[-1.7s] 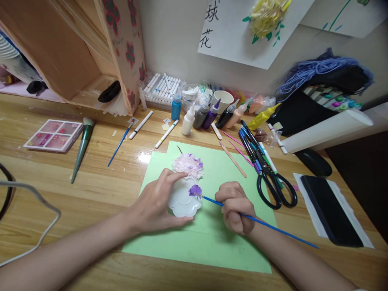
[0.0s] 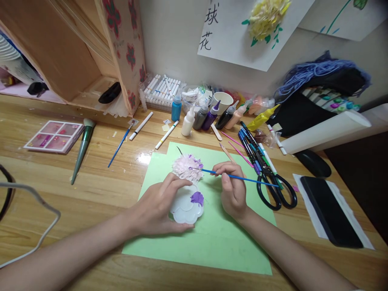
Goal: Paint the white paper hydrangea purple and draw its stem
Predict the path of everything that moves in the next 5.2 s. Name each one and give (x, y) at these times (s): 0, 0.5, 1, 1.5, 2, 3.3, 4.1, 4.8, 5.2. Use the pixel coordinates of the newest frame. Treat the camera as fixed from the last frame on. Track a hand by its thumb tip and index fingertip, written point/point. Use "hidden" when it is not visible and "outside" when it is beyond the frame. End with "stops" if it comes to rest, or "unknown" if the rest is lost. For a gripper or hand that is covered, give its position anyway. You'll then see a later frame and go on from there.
white flower-shaped paint palette: (187, 205) (187, 205) (187, 206) (187, 206) (187, 206) (187, 205) (187, 205) (146, 162) (161, 175)
long blue paintbrush: (236, 177) (243, 180) (238, 178) (243, 181) (237, 179) (238, 177) (247, 168) (239, 159) (235, 185)
left hand: (191, 224)/(192, 184) (190, 225)/(192, 184) (191, 224)/(193, 184) (190, 225)/(192, 184) (190, 225)/(192, 184) (191, 224)/(192, 184) (190, 224)/(192, 183) (159, 169)/(138, 142) (166, 186)/(159, 156)
right hand: (225, 174)/(218, 175) (230, 175)/(222, 176) (227, 175)/(218, 176) (228, 175)/(219, 176) (224, 174)/(217, 176) (226, 172)/(218, 174) (240, 163)/(231, 164) (238, 156)/(233, 157) (218, 177)/(211, 173)

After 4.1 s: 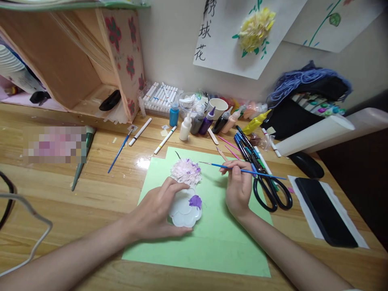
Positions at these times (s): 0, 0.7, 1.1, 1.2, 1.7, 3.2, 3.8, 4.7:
white flower-shaped paint palette: (186, 209) (145, 167) (160, 179) (161, 180) (164, 183) (166, 186) stops
long blue paintbrush: (242, 171) (235, 162) (231, 187) (223, 198) (219, 199) (238, 170) (239, 170) (241, 192)
left hand: (189, 227)/(190, 187) (158, 174)/(138, 148) (165, 190)/(158, 161) (166, 193)/(160, 163) (168, 196)/(165, 166) (170, 200)/(168, 168) stops
right hand: (235, 166)/(227, 167) (234, 159)/(229, 161) (215, 180)/(208, 176) (208, 190)/(200, 186) (205, 192)/(194, 190) (227, 166)/(220, 168) (228, 166)/(219, 168) (225, 184)/(217, 186)

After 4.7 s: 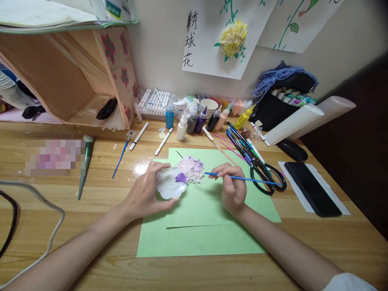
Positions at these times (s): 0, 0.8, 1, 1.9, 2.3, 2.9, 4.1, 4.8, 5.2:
long blue paintbrush: (239, 178) (242, 169) (235, 162) (234, 162) (236, 164) (234, 165) (235, 167) (243, 174) (229, 191)
right hand: (224, 173)/(218, 176) (228, 166)/(221, 167) (226, 159)/(220, 161) (226, 160)/(219, 162) (225, 162)/(219, 164) (222, 163)/(216, 165) (223, 165)/(217, 168) (227, 169)/(221, 170) (210, 186)/(201, 189)

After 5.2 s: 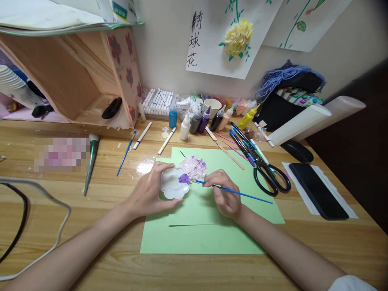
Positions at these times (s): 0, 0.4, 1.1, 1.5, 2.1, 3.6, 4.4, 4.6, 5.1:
white flower-shaped paint palette: (175, 184) (174, 184) (176, 188) (177, 188) (176, 188) (177, 188) (172, 189) (173, 193) (172, 192)
long blue paintbrush: (232, 191) (239, 184) (242, 164) (240, 162) (238, 160) (239, 163) (224, 177) (225, 176) (230, 174)
left hand: (180, 197)/(175, 166) (179, 197)/(174, 167) (179, 201)/(178, 171) (179, 201)/(178, 170) (179, 201)/(178, 170) (179, 201)/(179, 170) (176, 205)/(172, 169) (175, 211)/(173, 172) (174, 211)/(172, 172)
right hand: (213, 186)/(204, 188) (225, 178)/(216, 180) (233, 161)/(224, 164) (233, 159)/(225, 163) (231, 158)/(224, 162) (229, 161)/(223, 164) (221, 175)/(216, 179) (218, 174)/(214, 178) (225, 173)/(223, 178)

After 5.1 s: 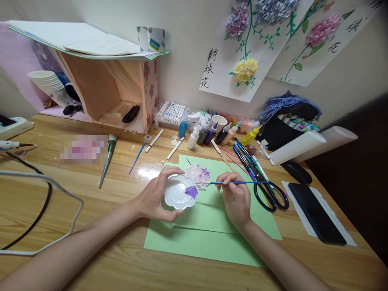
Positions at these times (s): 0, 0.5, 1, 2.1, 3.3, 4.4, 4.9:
white flower-shaped paint palette: (181, 192) (181, 192) (181, 193) (189, 217) (189, 213) (199, 209) (199, 212)
long blue paintbrush: (233, 183) (233, 183) (232, 179) (153, 155) (145, 163) (363, 138) (354, 134)
left hand: (180, 210)/(183, 174) (180, 210)/(183, 175) (181, 210)/(184, 175) (187, 249)/(192, 202) (187, 239)/(193, 197) (187, 216)/(214, 197) (253, 186)/(268, 172)
right hand: (228, 181)/(226, 185) (228, 180)/(225, 184) (227, 175)/(223, 180) (153, 150)/(153, 151) (147, 154)/(148, 155) (319, 143)/(321, 136) (307, 140)/(322, 141)

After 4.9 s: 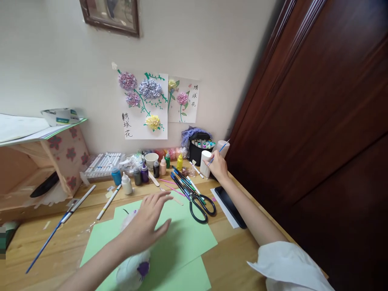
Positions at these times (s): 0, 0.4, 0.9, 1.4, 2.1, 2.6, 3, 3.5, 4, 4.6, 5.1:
long blue paintbrush: (221, 150) (208, 159) (138, 166) (111, 168) (80, 191) outside outside (108, 181) (88, 190) (95, 231) (70, 235)
thin blue paintbrush: (47, 241) (47, 241) (47, 241) (47, 241) (47, 241) (47, 241) (47, 241) (47, 241) hidden hidden (36, 238)
white tissue roll: (206, 164) (185, 184) (110, 216) outside outside outside outside outside outside outside outside
white tissue sheet: hidden hidden hidden (92, 190) (50, 234) outside outside outside outside (55, 236) (66, 226)
small white tissue scrap: hidden hidden hidden hidden hidden hidden outside (75, 181) (73, 202) hidden hidden
left hand: (167, 217)/(175, 199) (195, 178)/(194, 172) (118, 189)/(129, 175) outside outside outside outside outside (34, 266)/(40, 262) (40, 251)/(46, 244) (10, 273)/(16, 267)
right hand: (206, 159)/(211, 158) (188, 172)/(205, 166) (118, 180)/(142, 173) (86, 178)/(120, 181) (69, 201)/(78, 204) outside outside/(3, 287) (72, 187)/(99, 180) (71, 199)/(85, 193) (87, 254)/(86, 244) (55, 264)/(56, 243)

